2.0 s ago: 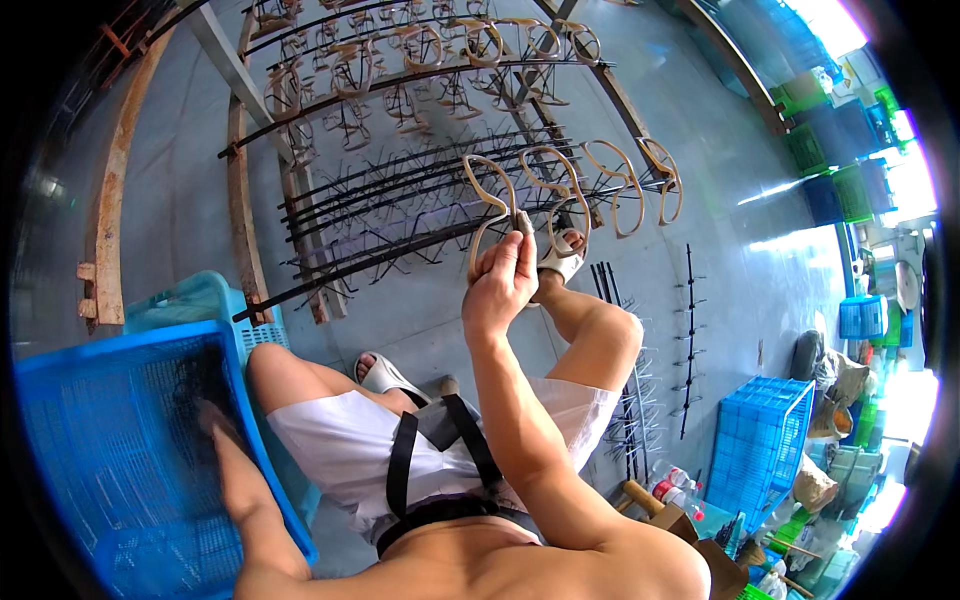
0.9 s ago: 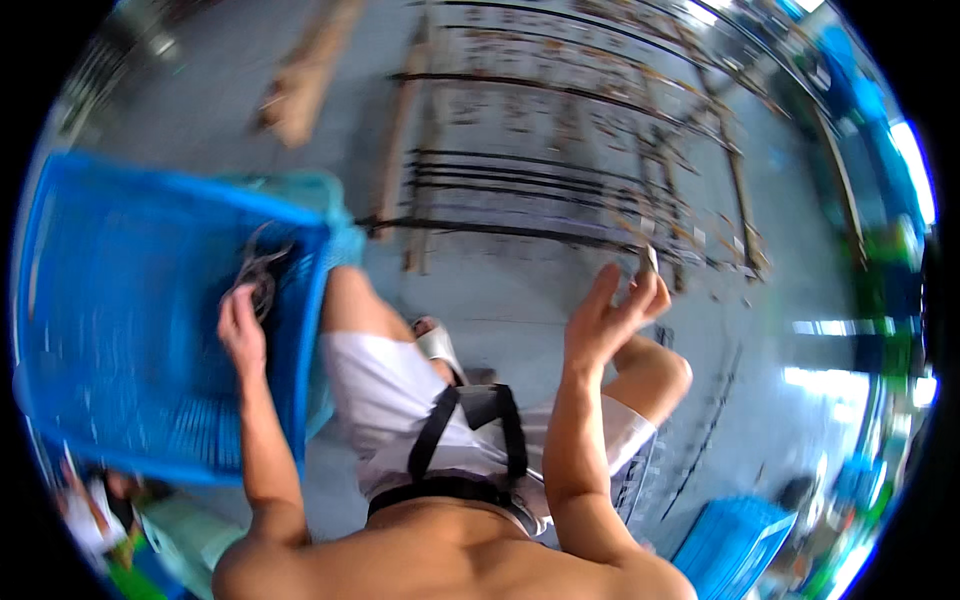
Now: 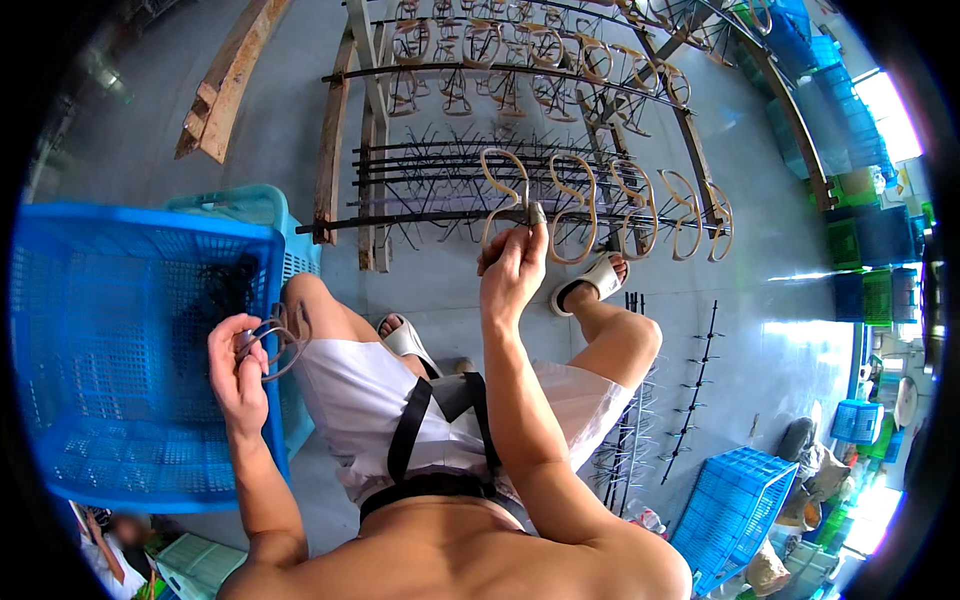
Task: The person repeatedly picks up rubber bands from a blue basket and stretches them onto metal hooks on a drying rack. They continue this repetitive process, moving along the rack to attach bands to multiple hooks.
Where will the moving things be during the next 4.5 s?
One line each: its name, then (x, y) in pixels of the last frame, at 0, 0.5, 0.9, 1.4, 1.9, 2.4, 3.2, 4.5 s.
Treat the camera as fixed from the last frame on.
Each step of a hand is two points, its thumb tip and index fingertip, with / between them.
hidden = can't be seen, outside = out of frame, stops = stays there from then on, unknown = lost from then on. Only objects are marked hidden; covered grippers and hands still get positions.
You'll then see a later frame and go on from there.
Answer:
tan eyeglass frame: (506, 202) (507, 201) (505, 202) (504, 201) (478, 202) (494, 202) (475, 206) (504, 208)
tan eyeglass frame: (273, 345) (247, 332) (245, 329) (257, 330) (289, 320) (332, 346) (349, 336) (332, 301)
tan eyeglass frame: hidden hidden hidden hidden hidden hidden (320, 320) (304, 304)
left hand: (248, 356)/(245, 319) (234, 329)/(231, 311) (221, 322)/(213, 301) (222, 315)/(231, 305) (228, 328)/(243, 319) (256, 348)/(274, 342) (276, 332)/(296, 327) (295, 351)/(317, 364)
right hand: (517, 227)/(518, 213) (522, 227)/(516, 226) (523, 229)/(516, 222) (521, 227)/(521, 208) (494, 226)/(492, 206) (507, 224)/(509, 204) (489, 226)/(493, 204) (392, 342)/(385, 307)

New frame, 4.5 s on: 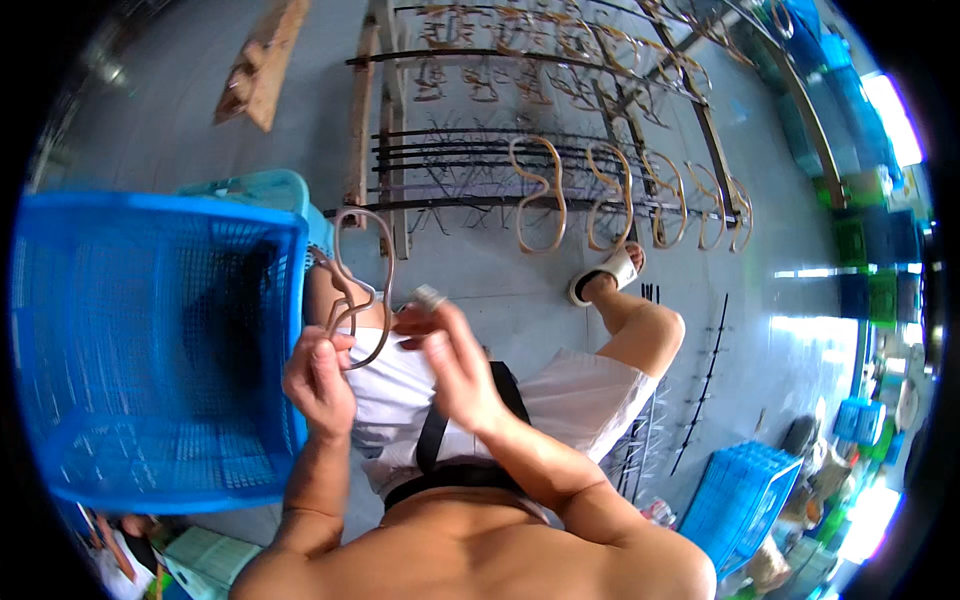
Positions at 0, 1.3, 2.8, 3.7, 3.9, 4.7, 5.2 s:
tan eyeglass frame: (365, 288) (440, 197) (457, 193) (436, 218) stops
tan eyeglass frame: (336, 291) hidden (417, 262) (576, 320) (751, 302) (750, 211) (751, 210)
black rod with wire hooks: (540, 202) (540, 202) (540, 202) (540, 202) (540, 202) (584, 199) (591, 200)
left hand: (327, 342)/(348, 355) (424, 218)/(424, 210) (428, 229)/(436, 233) (466, 316)/(490, 334) (483, 287)/(478, 268) (361, 200)/(372, 194) (362, 201)/(373, 196)
right hand: (431, 330)/(421, 294) (467, 221)/(477, 199) (463, 212)/(459, 209) (546, 337)/(524, 321) (719, 304)/(706, 298) (740, 215)/(732, 212) (740, 211)/(733, 208)

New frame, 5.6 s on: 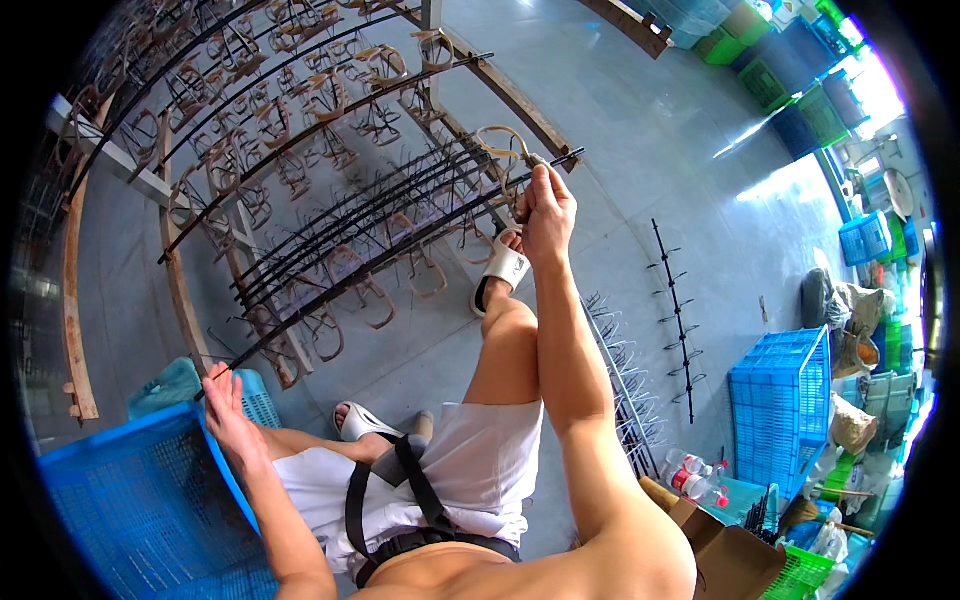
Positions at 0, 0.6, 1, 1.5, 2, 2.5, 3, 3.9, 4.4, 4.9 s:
tan eyeglass frame: (507, 168) (510, 167) (504, 169) (508, 167) (510, 165) (534, 143) (521, 176) stops
tan eyeglass frame: hidden hidden hidden hidden hidden hidden hidden (188, 502) (264, 407) (486, 177)
tan eyeglass frame: hidden hidden hidden hidden hidden hidden hidden (195, 525) (265, 463) (347, 440)
tan eyeglass frame: hidden hidden hidden hidden hidden hidden hidden (201, 530) (266, 471) (343, 450)
black rod with wire hooks: (396, 250) (392, 251) (392, 247) (388, 244) (390, 244) (376, 248) (384, 257) stops
left hand: (202, 384)/(217, 366) (201, 380)/(216, 363) (205, 378)/(219, 359) (203, 378)/(217, 359) (205, 377)/(219, 357) (220, 372)/(228, 352) (226, 457)/(214, 463) (180, 527)/(194, 524) (275, 490)/(278, 475) (342, 459)/(335, 450)
right hand: (540, 169)/(526, 168) (543, 166)/(531, 164) (534, 168)/(524, 166) (543, 159)/(532, 157) (536, 165)/(530, 164) (543, 162)/(551, 157) (347, 454)/(343, 439) (193, 496)/(177, 459) (280, 439)/(271, 432) (513, 190)/(508, 185)

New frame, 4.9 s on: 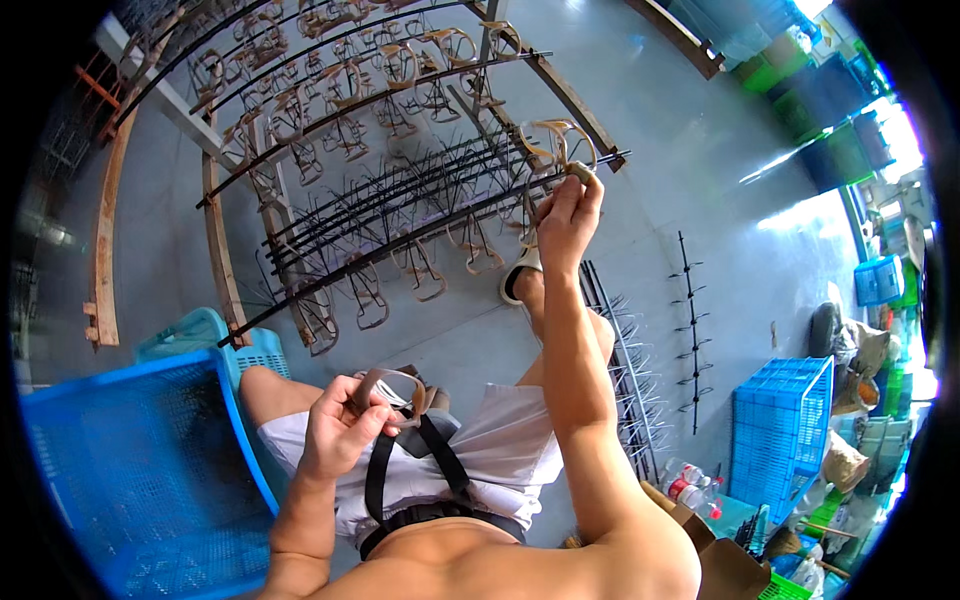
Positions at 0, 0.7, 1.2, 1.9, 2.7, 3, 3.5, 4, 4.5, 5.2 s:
tan eyeglass frame: (549, 162) (526, 180) (519, 174) (500, 182) (493, 182) (493, 182) (518, 179) stops
tan eyeglass frame: (390, 394) (438, 379) (441, 380) (417, 355) (430, 354) (427, 354) (421, 349) (408, 311) (472, 202) (455, 194)
tan eyeglass frame: (384, 405) (409, 392) (413, 391) (390, 385) (401, 386) (398, 386) (386, 384) (370, 373) (373, 399) (349, 373)
left hand: (382, 413)/(375, 404) (386, 393)/(393, 376) (394, 391)/(401, 375) (357, 371)/(374, 357) (366, 363)/(385, 355) (364, 363)/(383, 355) (351, 365)/(373, 352) (379, 376)/(396, 358) (393, 388)/(392, 365) (363, 407)/(358, 391)
right hand: (573, 177)/(567, 172) (557, 184)/(550, 184) (560, 182)/(543, 188) (531, 190)/(525, 188) (523, 189)/(522, 185) (522, 190)/(521, 187) (540, 203)/(551, 194) (454, 335)/(445, 294) (504, 215)/(499, 209) (496, 217)/(487, 205)

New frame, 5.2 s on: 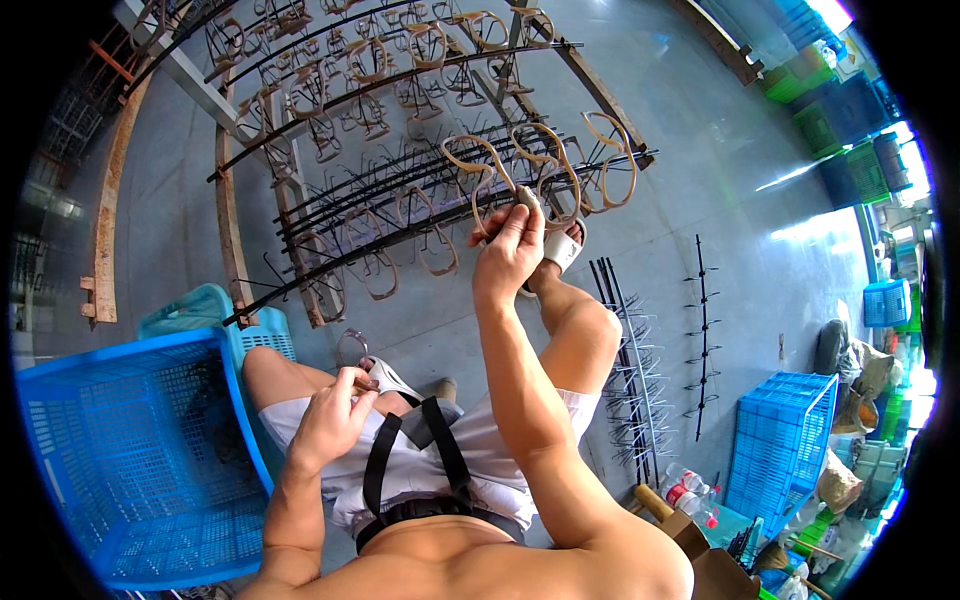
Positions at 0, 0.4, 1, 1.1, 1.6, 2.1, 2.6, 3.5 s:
tan eyeglass frame: (480, 180) (472, 184) (470, 186) (462, 187) (467, 187) (478, 186) stops
tan eyeglass frame: (357, 360) (341, 355) (360, 378) (357, 377) (362, 377) (379, 380) (396, 329) (422, 218)
left hand: (370, 396)/(365, 379) (369, 385)/(366, 375) (380, 400)/(375, 395) (375, 395)/(369, 391) (362, 381)/(358, 375) (322, 363)/(335, 363) (323, 371)/(350, 360) (229, 381)/(225, 388)
right hand: (522, 207)/(513, 194) (510, 210)/(505, 198) (494, 209)/(493, 190) (485, 214)/(485, 191) (492, 213)/(489, 194) (498, 217)/(513, 196) (402, 357)/(380, 338) (450, 221)/(441, 213)

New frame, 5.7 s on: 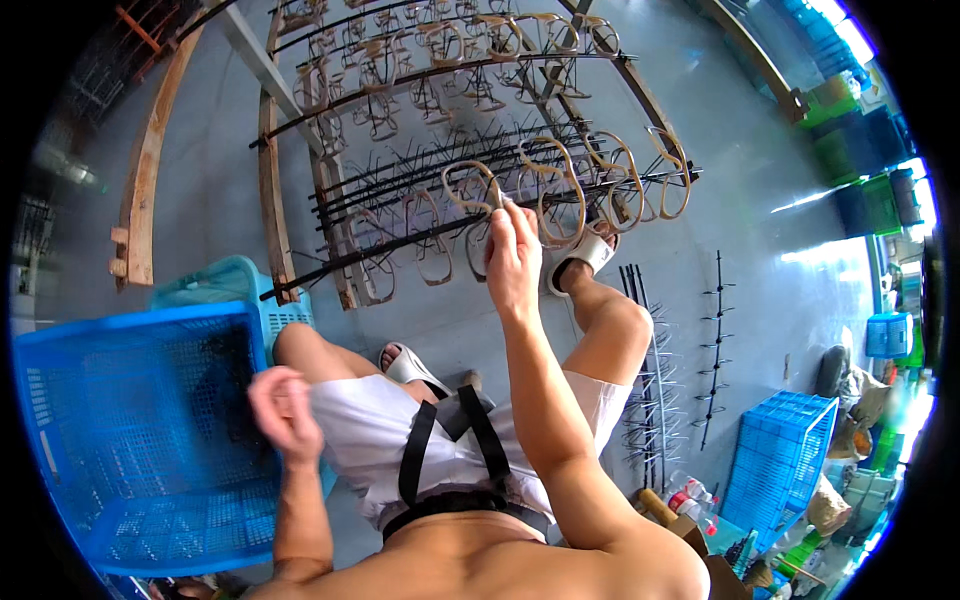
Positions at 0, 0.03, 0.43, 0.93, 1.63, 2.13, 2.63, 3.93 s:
left hand: (291, 384)/(286, 373) (305, 376)/(301, 363) (448, 161)/(442, 136) (459, 159)/(472, 157) (458, 154)/(467, 143) (481, 252)/(460, 223) (469, 240)/(472, 228) (251, 337)/(248, 344)
right hand: (501, 214)/(495, 204) (498, 216)/(491, 205) (488, 222)/(479, 202) (481, 225)/(477, 203) (487, 221)/(480, 208) (507, 238)/(503, 234) (496, 243)/(498, 229) (434, 380)/(436, 373)

